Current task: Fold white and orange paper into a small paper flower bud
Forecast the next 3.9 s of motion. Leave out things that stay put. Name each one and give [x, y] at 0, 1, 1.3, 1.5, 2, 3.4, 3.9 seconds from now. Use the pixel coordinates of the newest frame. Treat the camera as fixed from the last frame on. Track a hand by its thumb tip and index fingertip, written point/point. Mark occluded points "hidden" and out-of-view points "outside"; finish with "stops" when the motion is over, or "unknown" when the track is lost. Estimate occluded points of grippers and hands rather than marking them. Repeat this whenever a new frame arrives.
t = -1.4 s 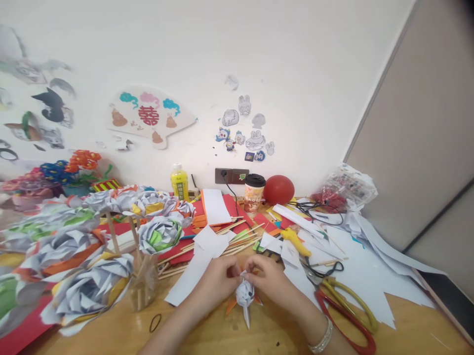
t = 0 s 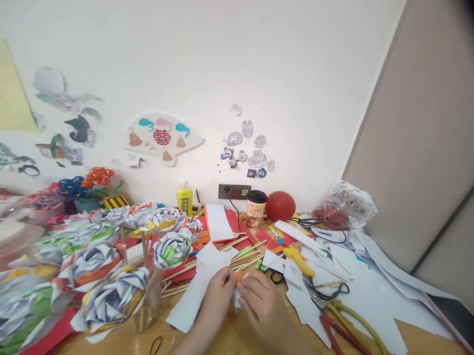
small white and orange paper flower bud: [238, 291] [235, 274] [239, 277] [239, 280] [256, 277] [252, 289] [253, 287]
left hand: [239, 274]/[232, 285] [233, 267]/[234, 269] [237, 268]/[241, 267] [236, 268]/[241, 270] [248, 276]/[244, 279] [245, 281]/[246, 284] [247, 281]/[249, 273]
right hand: [245, 297]/[233, 289] [246, 283]/[247, 262] [246, 282]/[250, 260] [247, 283]/[249, 262] [251, 278]/[254, 262] [254, 274]/[250, 271] [253, 277]/[250, 272]

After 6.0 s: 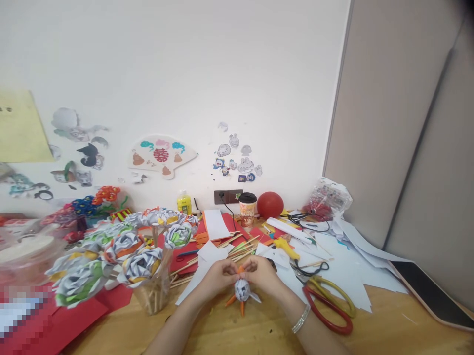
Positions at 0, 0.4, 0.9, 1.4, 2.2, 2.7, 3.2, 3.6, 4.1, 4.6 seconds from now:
small white and orange paper flower bud: [242, 290] [241, 289] [241, 289] [242, 291] [233, 279] [230, 275] [232, 263] [237, 262] [241, 278] [240, 274]
left hand: [242, 277]/[238, 276] [243, 276]/[239, 279] [241, 278]/[236, 279] [239, 281]/[238, 278] [237, 259]/[231, 265] [232, 254]/[227, 263] unknown

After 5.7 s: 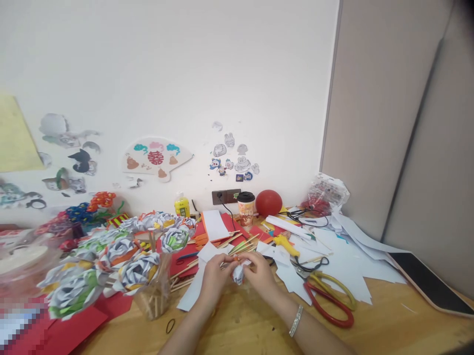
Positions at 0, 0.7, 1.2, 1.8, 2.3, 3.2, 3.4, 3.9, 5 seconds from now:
small white and orange paper flower bud: [238, 273] [243, 276] [244, 290] [245, 292] [244, 293] [237, 282] [238, 282] [235, 280] [230, 265]
left hand: [236, 263]/[235, 264] [243, 265]/[237, 269] [245, 275]/[239, 277] [243, 281]/[238, 281] [241, 278]/[240, 277] [236, 263]/[231, 269] [236, 265]/[233, 270] [231, 263]/[228, 269] [227, 251]/[222, 260]
right hand: [248, 267]/[238, 259] [244, 264]/[243, 263] [243, 275]/[244, 271] [246, 278]/[243, 275] [244, 278]/[243, 277] [240, 271]/[236, 272] [243, 269]/[238, 275] [237, 272]/[231, 277] [239, 272]/[231, 259]

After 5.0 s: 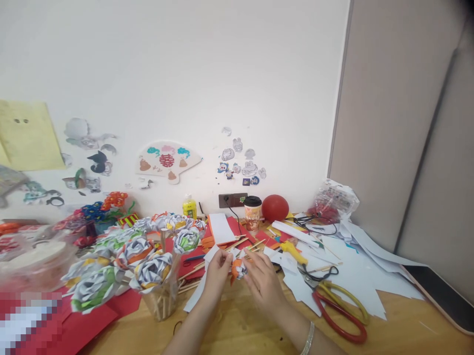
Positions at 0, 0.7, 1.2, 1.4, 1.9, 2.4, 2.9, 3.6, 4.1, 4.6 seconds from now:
small white and orange paper flower bud: [238, 268] [245, 277] [251, 270] [251, 270] [251, 273] [246, 283] [247, 280] [248, 279] [245, 294] [247, 296]
left hand: [235, 254]/[230, 263] [242, 262]/[244, 254] [246, 266]/[250, 258] [247, 266]/[249, 256] [247, 268]/[250, 265] [244, 267]/[243, 272] [244, 266]/[243, 271] [244, 268]/[243, 269] [247, 278]/[245, 278] [243, 285]/[244, 282]
right hand: [247, 276]/[239, 262] [251, 266]/[252, 265] [255, 261]/[251, 259] [255, 261]/[251, 258] [254, 263]/[249, 261] [250, 270]/[247, 269] [250, 270]/[248, 266] [249, 268]/[249, 268] [245, 279]/[250, 276] [247, 281]/[249, 279]

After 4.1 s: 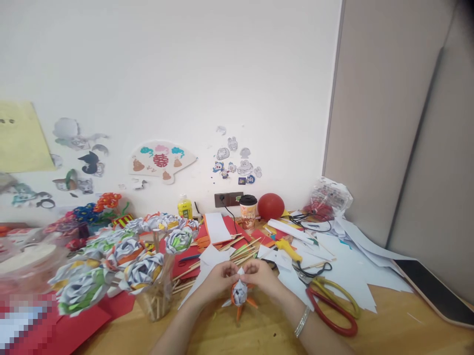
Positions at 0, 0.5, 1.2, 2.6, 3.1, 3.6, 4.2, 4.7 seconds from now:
small white and orange paper flower bud: [239, 292] [241, 294] [240, 287] [234, 271] [232, 266] [231, 265] [242, 276] [242, 274]
left hand: [241, 276]/[239, 276] [238, 283]/[239, 280] [237, 265]/[238, 275] [231, 254]/[229, 262] [227, 252]/[229, 260] [226, 252]/[228, 258] [241, 266]/[238, 259] [240, 265]/[240, 263]
right hand: [239, 277]/[244, 274] [241, 279]/[244, 277] [242, 273]/[242, 273] [242, 273]/[234, 268] unknown

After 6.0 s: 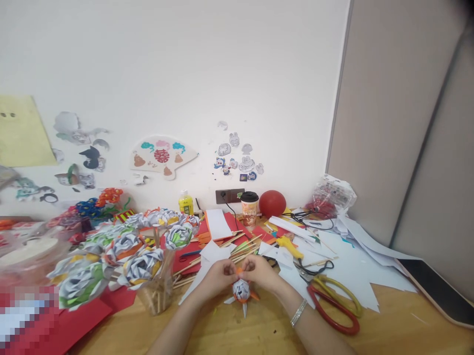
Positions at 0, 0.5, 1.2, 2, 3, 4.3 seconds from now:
small white and orange paper flower bud: [241, 289] [243, 287] [238, 286] [233, 285] [238, 273] [241, 265]
right hand: [241, 276]/[243, 272] [243, 276]/[243, 273] [237, 271]/[234, 276] [236, 279]/[231, 280] [245, 256]/[243, 255] [244, 259]/[243, 263]

